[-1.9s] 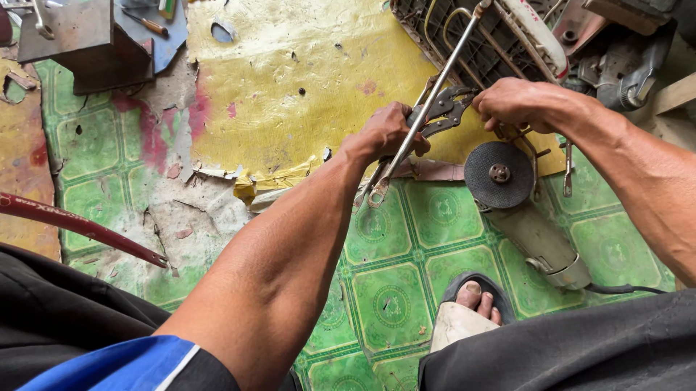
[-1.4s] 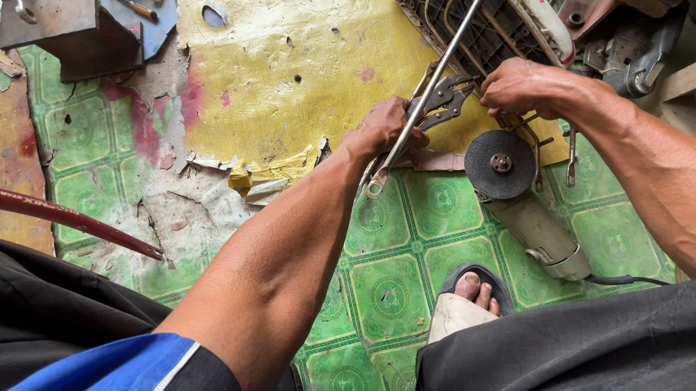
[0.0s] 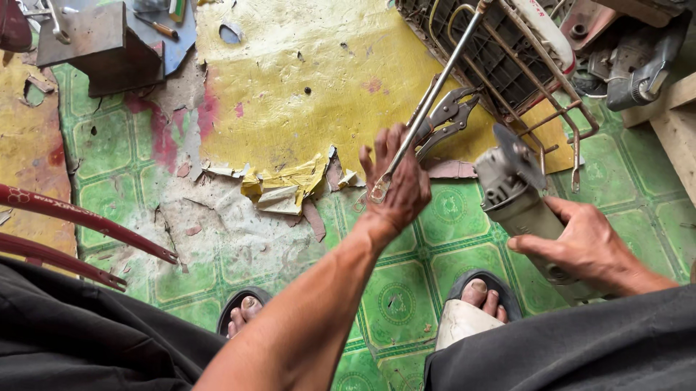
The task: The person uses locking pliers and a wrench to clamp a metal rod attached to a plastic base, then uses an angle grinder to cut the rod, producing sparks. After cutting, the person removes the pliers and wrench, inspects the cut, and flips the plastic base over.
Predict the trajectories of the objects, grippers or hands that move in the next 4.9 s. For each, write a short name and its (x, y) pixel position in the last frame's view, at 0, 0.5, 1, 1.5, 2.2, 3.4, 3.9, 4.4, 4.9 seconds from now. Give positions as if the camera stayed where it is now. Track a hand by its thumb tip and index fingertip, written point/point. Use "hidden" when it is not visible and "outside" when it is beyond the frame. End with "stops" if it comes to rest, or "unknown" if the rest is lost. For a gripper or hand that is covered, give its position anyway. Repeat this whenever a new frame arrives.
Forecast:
grey-green angle grinder: (531, 220) (636, 104) (646, 60) (648, 92) (576, 134) (623, 125) (531, 171) (509, 161) (510, 156)
left hand: (417, 173)/(420, 137) (611, 200)/(581, 186) (648, 144)/(623, 165) (621, 239)/(597, 193) (576, 258)/(554, 229) (501, 226)/(493, 224) (440, 161)/(405, 121) (438, 160)/(419, 127) (440, 158)/(423, 128)
right hand: (518, 244)/(539, 210) (622, 93)/(596, 102) (610, 60)/(604, 56) (591, 127)/(622, 92) (539, 172)/(561, 138) (574, 168)/(592, 136) (509, 207)/(525, 180) (488, 191)/(500, 172) (490, 188)/(503, 169)

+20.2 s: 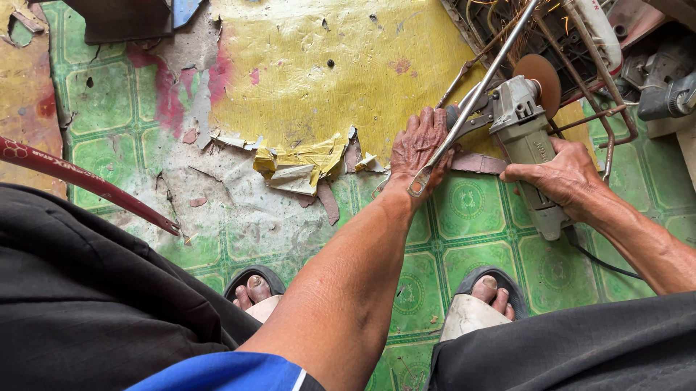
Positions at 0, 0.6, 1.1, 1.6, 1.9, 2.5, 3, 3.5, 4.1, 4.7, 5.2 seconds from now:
grey-green angle grinder: (529, 148) (526, 153) (521, 196) (522, 194) (522, 195) (519, 186) (526, 191) (518, 186) (520, 192) (519, 187) (513, 185)
locking pliers: (464, 115) (464, 116) (458, 113) (454, 115) (456, 113) (450, 106) (452, 96) (445, 105) (453, 94) (440, 79) (437, 101)
metal bicycle rack with plastic seat base and struts: (539, 37) (539, 37) (529, 49) (524, 49) (521, 44) (515, 39) (522, 41) (517, 44) (530, 42) (525, 40) (519, 42)
left hand: (451, 150)/(444, 113) (449, 151)/(439, 119) (437, 146)/(426, 121) (445, 140)/(428, 144) (447, 141)/(435, 147) (436, 134)/(428, 123) (418, 113)/(420, 106) (428, 131)/(427, 122) (448, 84)/(461, 100) (418, 93)/(417, 91) (420, 127)/(420, 108)
right hand: (506, 178)/(519, 158) (506, 183)/(523, 162) (501, 224)/(518, 201) (501, 222)/(517, 198) (504, 224)/(518, 200) (502, 217)/(517, 192) (507, 221)/(522, 196) (497, 215)/(514, 194) (500, 221)/(515, 197) (500, 217)/(514, 195) (494, 216)/(510, 193)

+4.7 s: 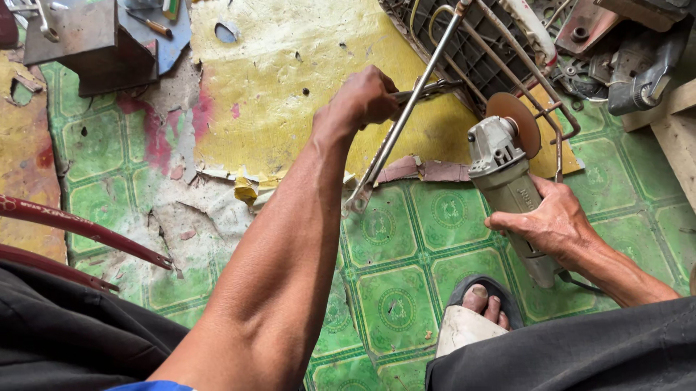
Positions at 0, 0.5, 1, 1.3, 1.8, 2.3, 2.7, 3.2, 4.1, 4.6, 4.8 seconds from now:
grey-green angle grinder: (508, 191) (502, 190) (515, 186) (603, 106) (651, 17) (624, 9) (638, 29) (666, 119) (613, 194) (627, 204) (629, 204)
locking pliers: (415, 95) (417, 115) (417, 120) (411, 128) stops
metal bicycle rack with plastic seat base and struts: (482, 52) (477, 55) (477, 54) (462, 42) stops
left hand: (399, 110)/(399, 108) (405, 142)/(404, 124) (408, 149)/(401, 133) (385, 56)/(381, 71) (598, 157)/(576, 165) (579, 156)/(543, 153) (576, 185)/(558, 169) (525, 156)/(519, 146) (511, 152)/(502, 146) (505, 155)/(498, 149) (499, 156)/(494, 151)
right hand: (492, 224)/(505, 200) (485, 223)/(501, 198) (497, 223)/(511, 196) (572, 136)/(566, 132) (604, 30)/(611, 25) (569, 28)/(584, 25) (580, 58)/(599, 57) (607, 148)/(646, 124) (579, 220)/(638, 202) (587, 229)/(654, 212) (589, 229)/(660, 212)

